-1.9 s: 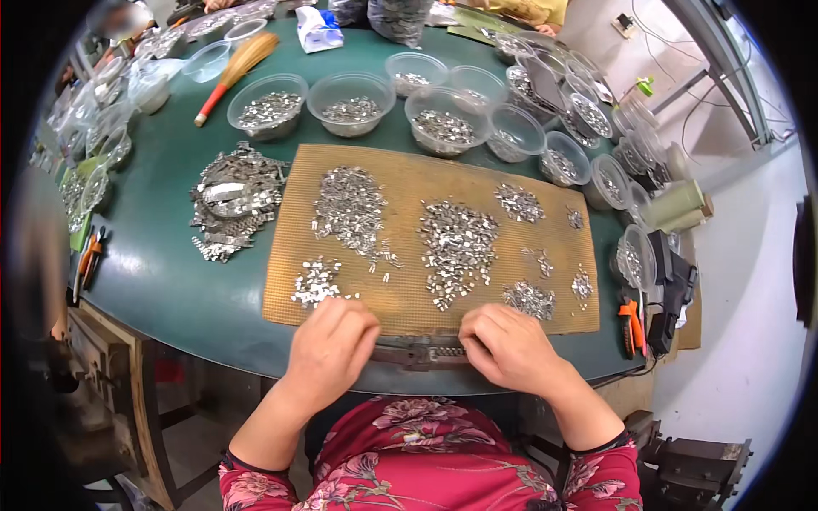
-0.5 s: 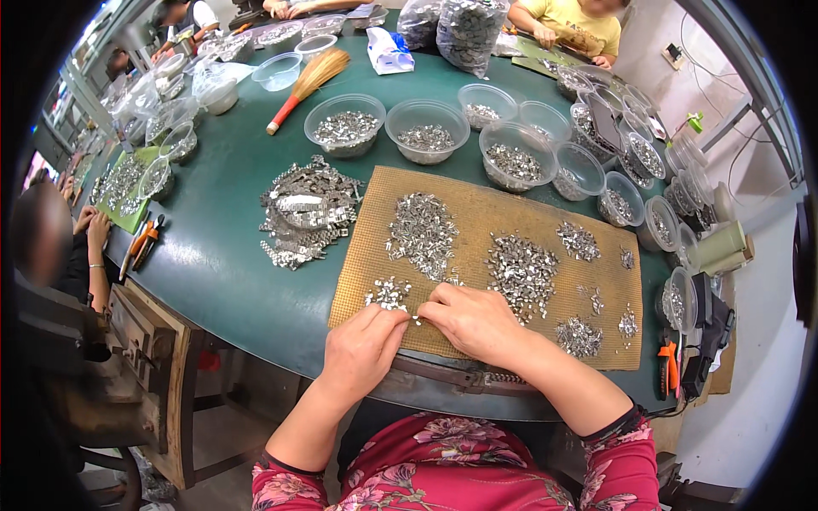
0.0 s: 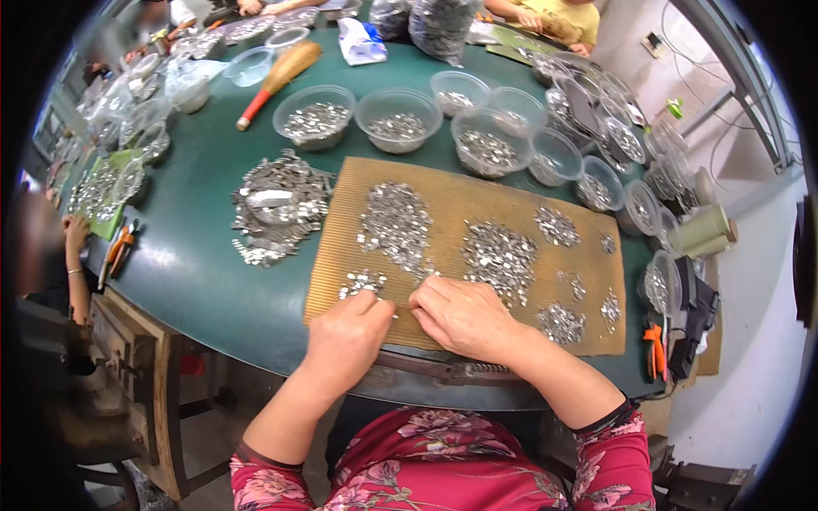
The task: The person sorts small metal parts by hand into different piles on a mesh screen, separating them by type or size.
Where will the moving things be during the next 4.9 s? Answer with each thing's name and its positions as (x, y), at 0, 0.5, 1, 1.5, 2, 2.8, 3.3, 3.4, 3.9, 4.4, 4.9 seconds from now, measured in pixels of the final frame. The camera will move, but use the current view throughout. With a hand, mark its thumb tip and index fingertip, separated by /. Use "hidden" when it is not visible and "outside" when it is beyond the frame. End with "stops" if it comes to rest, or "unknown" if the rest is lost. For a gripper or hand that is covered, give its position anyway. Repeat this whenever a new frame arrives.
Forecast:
left hand: (385, 316)/(386, 312) (380, 318)/(380, 314) (460, 375)/(463, 367) (460, 377)/(466, 367) (455, 371)/(462, 358) (474, 369)/(483, 329) (470, 338)/(474, 288) (473, 350)/(479, 301) (475, 390)/(486, 357) (486, 345)/(502, 326) (496, 329)/(501, 323)
right hand: (417, 314)/(423, 306) (482, 376)/(486, 367) (480, 377)/(482, 366) (508, 374)/(510, 364) (528, 373)/(532, 363) (505, 346)/(490, 321) (497, 313)/(484, 278) (498, 327)/(486, 291) (514, 371)/(501, 350) (522, 314)/(523, 308) (528, 354)/(533, 348)

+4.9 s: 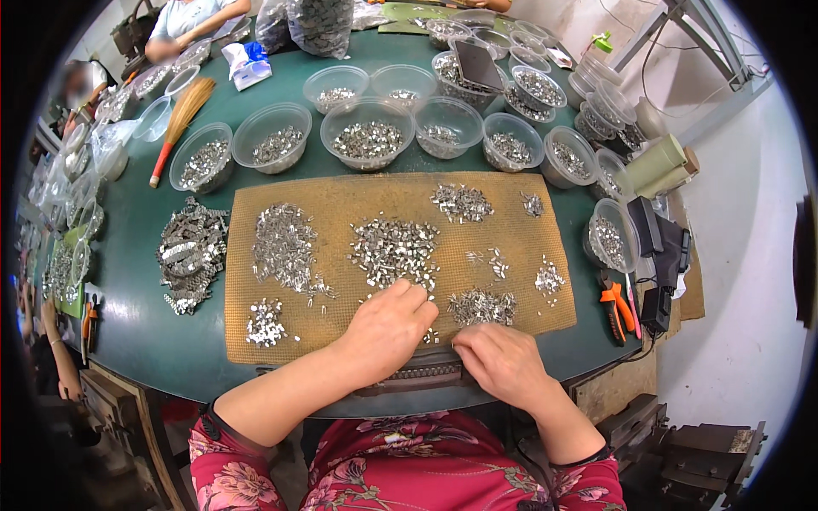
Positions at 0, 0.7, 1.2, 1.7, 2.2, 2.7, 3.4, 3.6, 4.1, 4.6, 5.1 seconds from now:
left hand: (420, 326)/(423, 319) (384, 350)/(387, 338) (426, 375)/(433, 367) (411, 369)/(420, 356) (399, 357)/(406, 347) (395, 357)/(393, 352) (412, 370)/(414, 362) (424, 376)/(430, 369) (404, 354)/(407, 342) (405, 354)/(408, 348) (400, 348)/(394, 343)
right hand: (458, 348)/(460, 341) (440, 344)/(446, 339) (452, 359)/(459, 351) (451, 374)/(452, 366) (435, 339)/(443, 333) (443, 348)/(448, 342) (437, 332)/(441, 329) (437, 332)/(441, 330) (439, 340)/(442, 334) (443, 344)/(442, 334) (441, 357)/(444, 352)

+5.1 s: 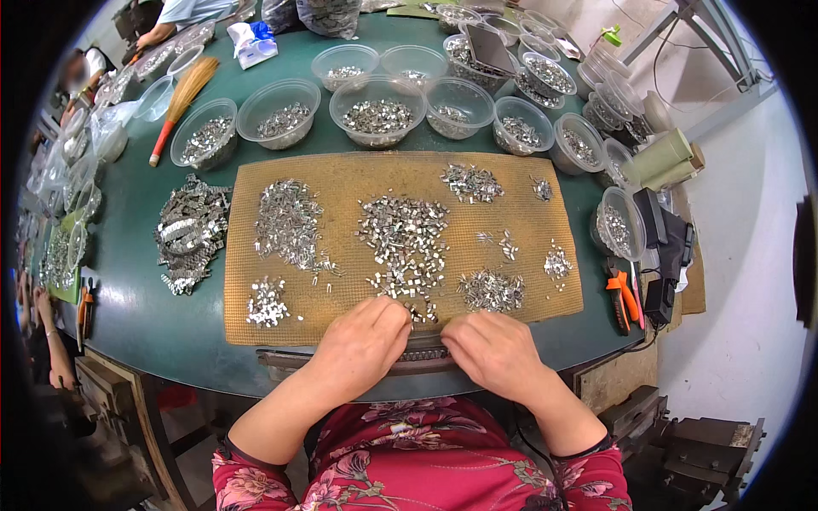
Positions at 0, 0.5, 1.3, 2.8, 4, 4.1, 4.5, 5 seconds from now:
left hand: (407, 329)/(401, 324) (397, 344)/(397, 333) (403, 337)/(405, 326) (399, 354)/(403, 346) (396, 354)/(396, 349) stops
right hand: (448, 340)/(452, 335) (442, 337)/(445, 327) (446, 324)/(451, 318) (435, 320)/(442, 316) (459, 329)/(458, 321) (454, 347)/(453, 336) (439, 363)/(437, 353) (457, 332)/(459, 328)

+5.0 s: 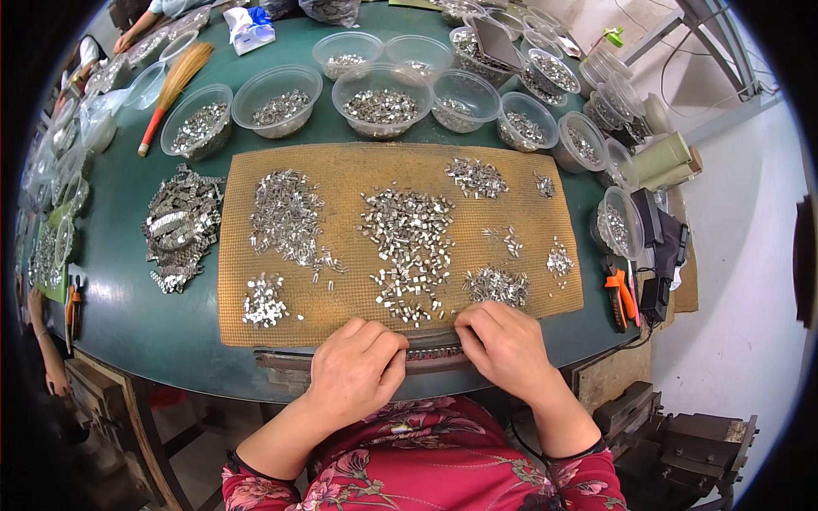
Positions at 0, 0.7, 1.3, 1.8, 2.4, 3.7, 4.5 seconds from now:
left hand: (399, 352)/(400, 348) (399, 354)/(400, 350) (398, 352)/(400, 349) (398, 353)/(400, 350) (399, 352)/(401, 348) (401, 321)/(402, 315) (372, 345)/(377, 334)
right hand: (460, 330)/(462, 325) (457, 324)/(463, 321) (453, 343)/(454, 334) (456, 317)/(461, 314) (429, 360)/(431, 347) (416, 366)/(415, 352) (442, 316)/(448, 309)

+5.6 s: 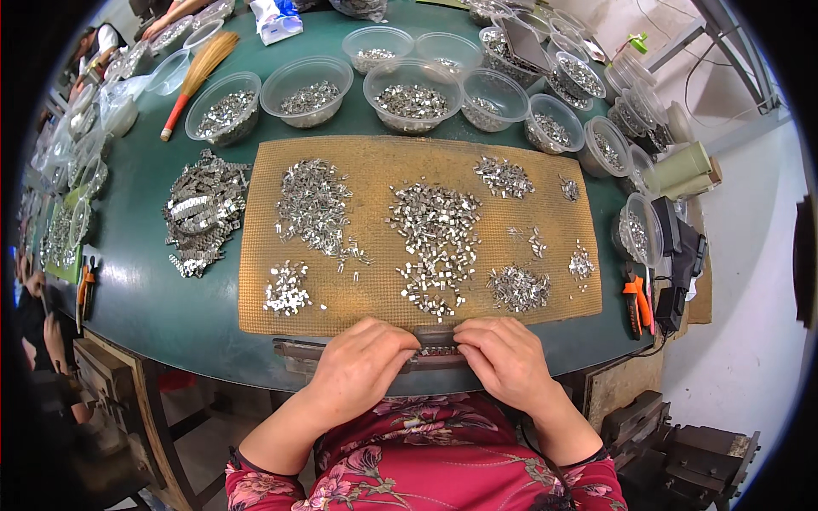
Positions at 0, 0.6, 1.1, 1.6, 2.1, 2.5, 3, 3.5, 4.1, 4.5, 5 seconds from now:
hinged metal assembly jig: (437, 353) (437, 353) (437, 353) (437, 353) (437, 353) (437, 353) (437, 353) (451, 359) (472, 358) (501, 354) (464, 365)
right hand: (460, 350)/(460, 338) (427, 356)/(428, 344) (494, 343)/(497, 331) (469, 349)/(478, 338) (478, 346)/(485, 337) (471, 345)/(480, 334) (451, 351)/(474, 334) (477, 349)/(485, 336) (513, 346)/(516, 331) (510, 349)/(510, 332) (493, 385)/(495, 357)

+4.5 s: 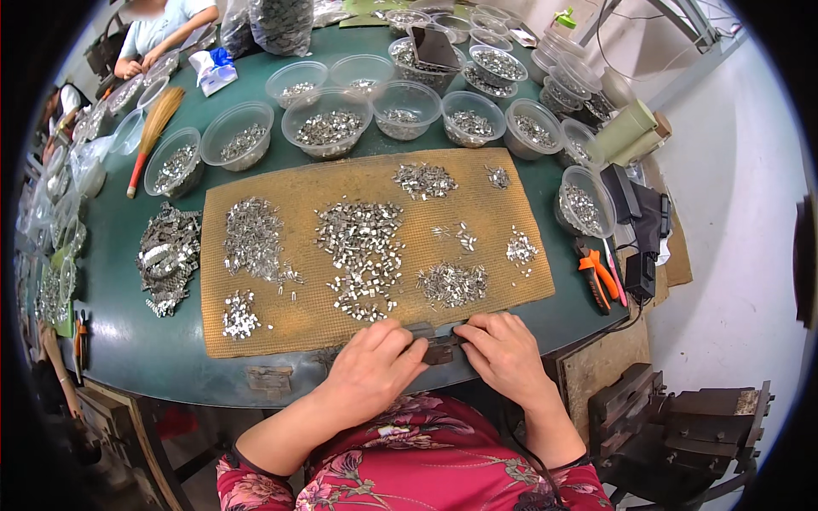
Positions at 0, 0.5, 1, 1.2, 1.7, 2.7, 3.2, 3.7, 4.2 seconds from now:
hinged metal assembly jig: (432, 350) (394, 366) (402, 369) (397, 365) stops
left hand: (418, 371)/(424, 344) (350, 387)/(343, 356) (365, 383)/(356, 363) (369, 385)/(357, 362) (368, 385)/(359, 362) (356, 386)/(349, 368) (288, 304)/(287, 293) (309, 287)/(307, 282) (306, 284)/(302, 279)
right hand: (466, 346)/(461, 329) (451, 384)/(447, 356) (454, 378)/(443, 336) (456, 295)/(451, 273) (463, 196)/(466, 189) (470, 220)/(470, 212) (482, 218)/(480, 214) (477, 218)/(479, 216) (455, 349)/(454, 341)

